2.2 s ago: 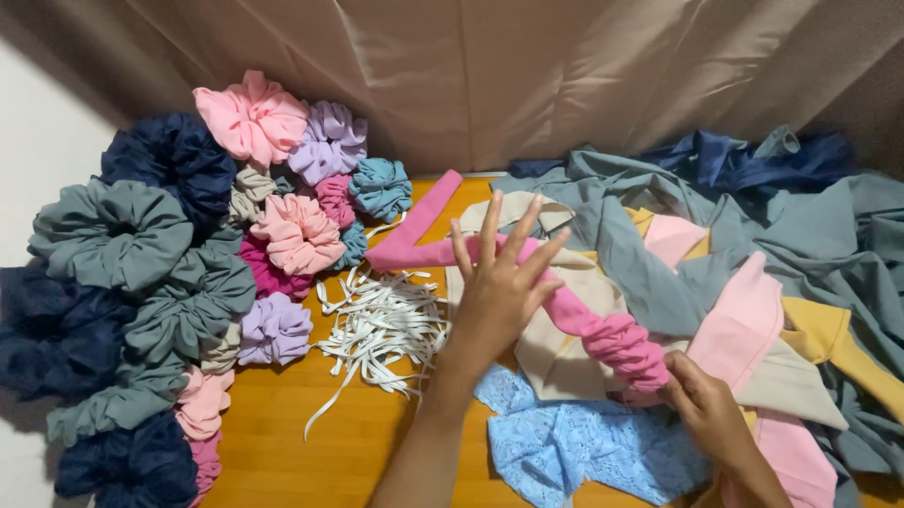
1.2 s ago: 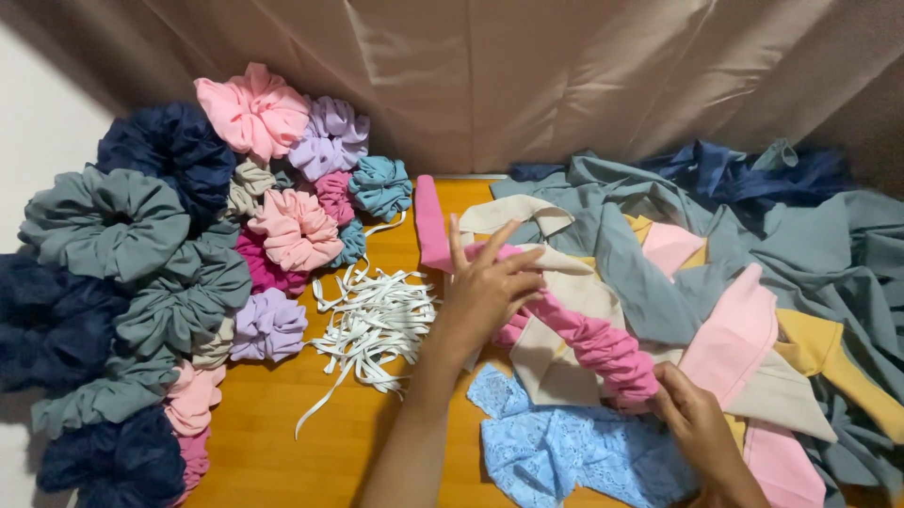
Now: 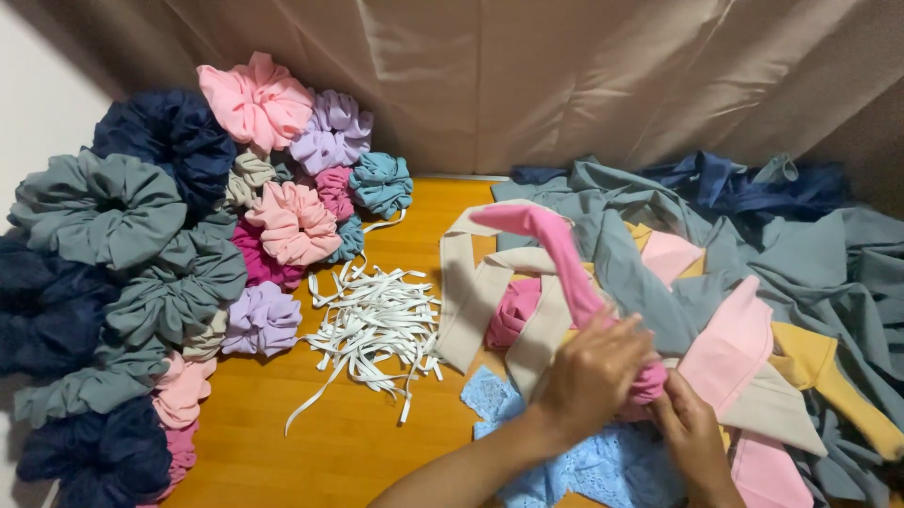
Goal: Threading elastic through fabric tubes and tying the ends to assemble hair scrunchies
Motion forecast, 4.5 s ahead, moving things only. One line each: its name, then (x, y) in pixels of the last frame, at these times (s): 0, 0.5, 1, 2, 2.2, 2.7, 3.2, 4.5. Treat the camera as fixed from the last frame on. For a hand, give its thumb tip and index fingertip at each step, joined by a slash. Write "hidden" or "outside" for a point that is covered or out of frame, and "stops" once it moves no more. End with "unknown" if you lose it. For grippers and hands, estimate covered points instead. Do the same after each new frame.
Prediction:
hot pink fabric tube: (585, 306) (592, 325) (623, 332) (610, 333) (598, 337) (587, 346) (585, 349) (583, 333)
thin metal threading wire: hidden hidden (540, 220) (540, 235) (528, 246) (517, 261) (515, 267) (527, 229)
white elastic strip: hidden hidden hidden (546, 255) (532, 257) hidden hidden (526, 252)
left hand: (642, 354)/(656, 332) (550, 278)/(552, 238) (630, 338)/(630, 333) (547, 261)/(506, 233) (505, 240)/(506, 219) (507, 254)/(504, 245) (506, 260)/(505, 256) (517, 250)/(514, 246)
right hand: (651, 390)/(640, 382) (649, 390)/(639, 390) (662, 385)/(649, 377) (656, 387)/(637, 369) (648, 393)/(626, 368) (642, 394)/(624, 365) (635, 396)/(613, 367) (619, 398)/(608, 370)

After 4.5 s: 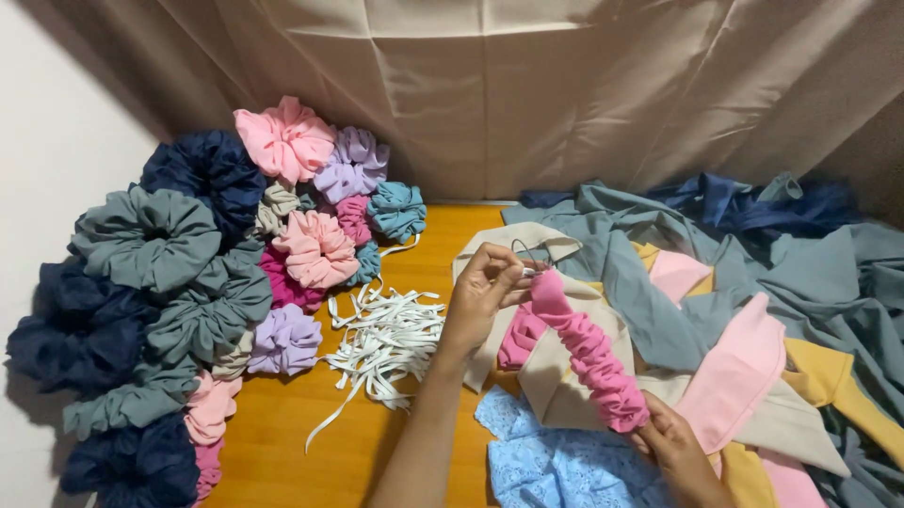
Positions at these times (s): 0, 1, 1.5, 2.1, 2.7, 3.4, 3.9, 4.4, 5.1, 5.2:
hot pink fabric tube: (590, 350) (609, 342) (610, 346) (573, 343) (559, 351) (545, 322) stops
white elastic strip: (530, 271) (553, 277) (558, 277) (494, 251) (492, 256) (415, 239) (487, 253) (492, 259) (476, 261) (471, 263)
left hand: (522, 269)/(519, 266) (553, 284)/(513, 262) (567, 290)/(562, 294) (493, 260)/(490, 260) (492, 261)/(492, 257) (407, 244)/(410, 239) (498, 260)/(495, 268) (493, 264)/(488, 264) (477, 273)/(480, 277) (473, 276)/(476, 278)
right hand: (631, 418)/(620, 390) (647, 405)/(629, 383) (641, 405)/(630, 405) (631, 415)/(621, 423) (621, 420)/(613, 424) (617, 374)/(607, 375) (611, 360)/(605, 365) (615, 363)/(605, 360) (614, 358)/(608, 362) (609, 358)/(602, 365)

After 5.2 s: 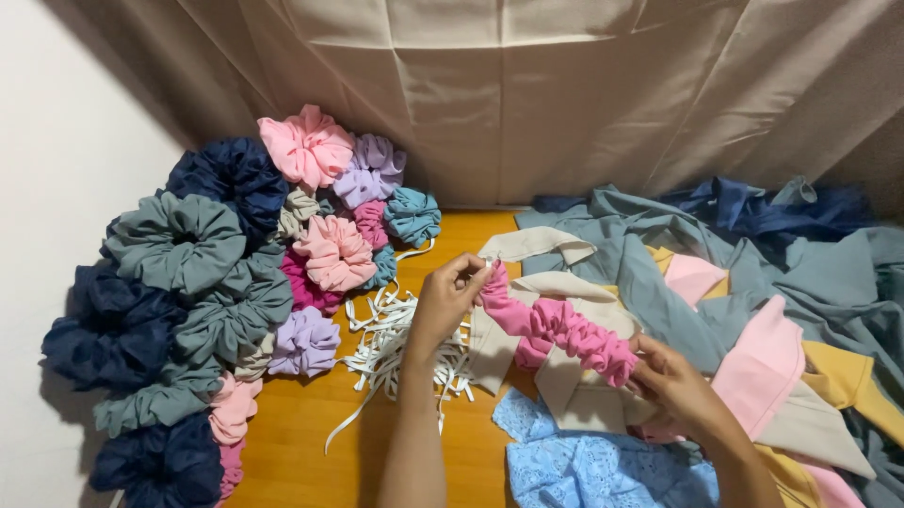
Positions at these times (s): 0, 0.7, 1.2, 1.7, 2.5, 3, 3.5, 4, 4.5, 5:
hot pink fabric tube: (562, 325) (579, 322) (516, 288) (551, 315) (553, 300) (551, 299) (556, 300) (552, 306) (550, 312) (558, 322)
thin metal threading wire: hidden hidden (784, 389) hidden hidden hidden hidden hidden (838, 392) hidden
white elastic strip: (489, 264) hidden hidden hidden hidden hidden hidden hidden hidden (551, 322)
left hand: (491, 277)/(494, 278) (535, 314)/(532, 324) (352, 273)/(361, 279) (521, 304)/(517, 307) (452, 294)/(461, 299) (485, 296)/(482, 304) (463, 302)/(474, 306) (518, 329)/(519, 333) (414, 295)/(421, 297) (547, 321)/(548, 324)
right hand: (626, 357)/(619, 365) (626, 344)/(620, 353) (616, 312)/(608, 314) (593, 323)/(586, 326) (628, 317)/(628, 327) (626, 316)/(623, 326) (635, 319)/(635, 331) (601, 315)/(599, 323) (672, 333)/(666, 347) (597, 315)/(586, 316)

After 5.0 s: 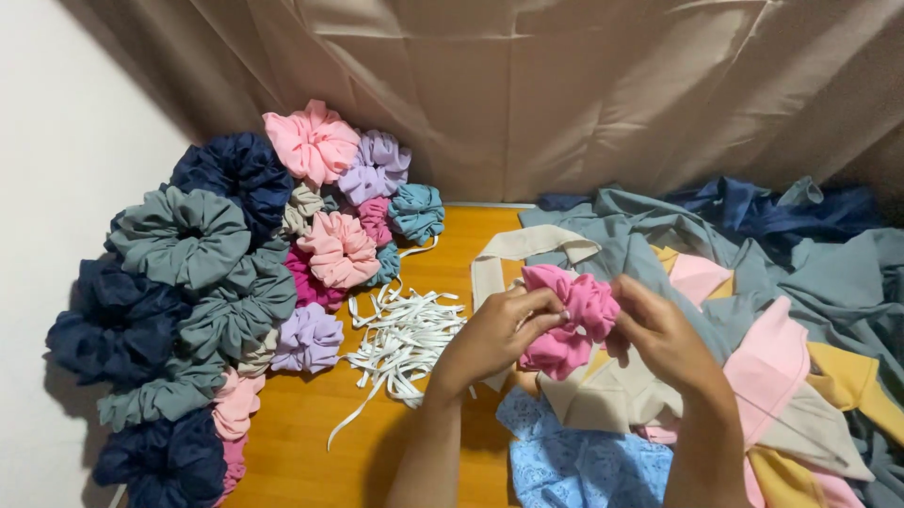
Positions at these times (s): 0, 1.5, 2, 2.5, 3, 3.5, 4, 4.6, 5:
hot pink fabric tube: (571, 316) (557, 314) (541, 294) (567, 322) (523, 298) (552, 346) (541, 316) (556, 337) (551, 332)
thin metal threading wire: hidden (769, 384) (768, 384) (766, 385) (764, 385) (743, 388) (733, 389) (720, 407) (719, 408)
white elastic strip: (565, 316) hidden hidden (561, 326) (563, 324) (566, 323) (524, 309) (568, 302) (572, 289)
left hand: (562, 315)/(562, 318) (537, 335)/(534, 335) (460, 281)/(471, 280) (556, 329)/(555, 331) (490, 292)/(496, 291) (555, 333)/(556, 338) (523, 305)/(519, 318) (568, 304)/(576, 312) (567, 301)/(570, 308)
right hand: (609, 310)/(597, 311) (615, 317)/(614, 329) (645, 321)/(642, 331) (608, 315)/(598, 322) (616, 311)/(605, 314) (588, 315)/(577, 321) (569, 324)/(569, 339) (580, 305)/(573, 297) (571, 296)/(574, 274)

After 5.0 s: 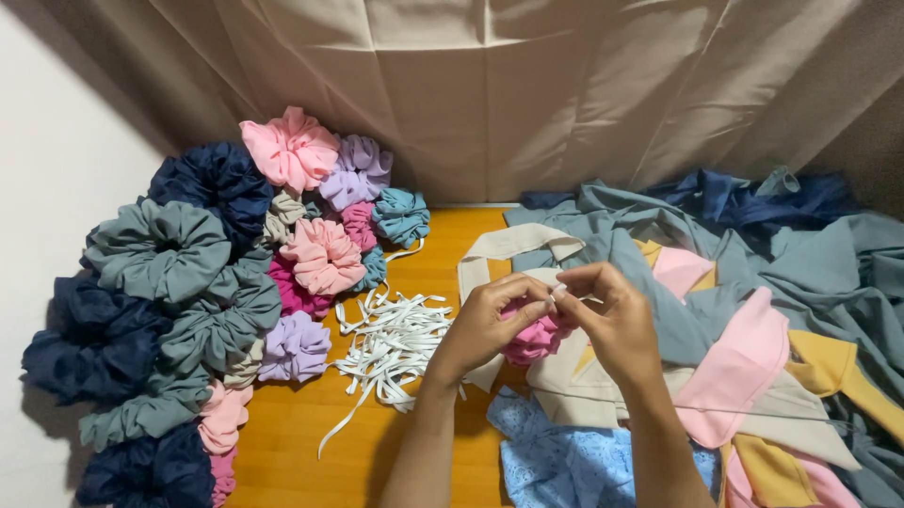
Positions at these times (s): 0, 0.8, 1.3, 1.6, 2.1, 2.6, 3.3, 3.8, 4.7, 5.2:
hot pink fabric tube: (537, 336) (531, 327) (532, 325) (540, 327) (563, 345) (576, 364) (581, 357) (566, 340) (556, 326) (559, 322)
thin metal threading wire: (699, 409) (690, 410) (686, 409) (679, 400) (723, 398) stops
white elastic strip: (557, 292) (543, 286) (546, 286) (554, 285) (580, 296) (645, 309) (640, 302) (586, 284) stops
left hand: (551, 304)/(554, 311) (538, 294)/(537, 303) (543, 295)/(540, 298) (550, 305)/(539, 290) (579, 313)/(550, 333) (606, 344)/(606, 323) (610, 334)/(599, 330) (587, 308)/(581, 305) (575, 300)/(575, 298) (577, 303)/(577, 301)
right hand: (556, 299)/(559, 277) (540, 301)/(544, 276) (548, 288)/(548, 282) (558, 285)/(559, 277) (592, 278)/(594, 275) (707, 261)/(716, 268) (692, 266)/(696, 266) (605, 300)/(611, 240) (585, 277)/(585, 279) (611, 267)/(604, 248)

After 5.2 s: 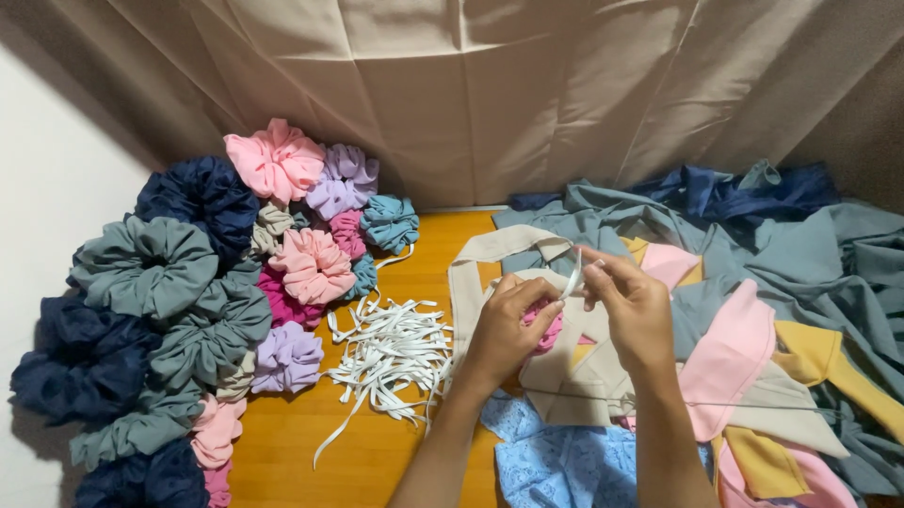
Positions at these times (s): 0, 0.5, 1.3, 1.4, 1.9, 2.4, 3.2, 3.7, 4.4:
hot pink fabric tube: (544, 325) (546, 329) (550, 332) (550, 332) (543, 331) (542, 344) (547, 350) (550, 350) (554, 338)
left hand: (560, 305)/(560, 303) (562, 306)/(562, 306) (560, 309)/(562, 311) (561, 310)/(560, 309) (557, 309)/(556, 312) (558, 317)/(559, 313) (563, 306)/(564, 308) (571, 314)/(569, 322) (566, 299)/(568, 307)
right hand: (592, 268)/(585, 249) (590, 267)/(581, 260) (569, 279)/(575, 270) (572, 279)/(572, 267) (583, 271)/(582, 265) (583, 270)/(587, 260) (582, 266)/(588, 255) (597, 261)/(602, 248) (573, 276)/(589, 240)

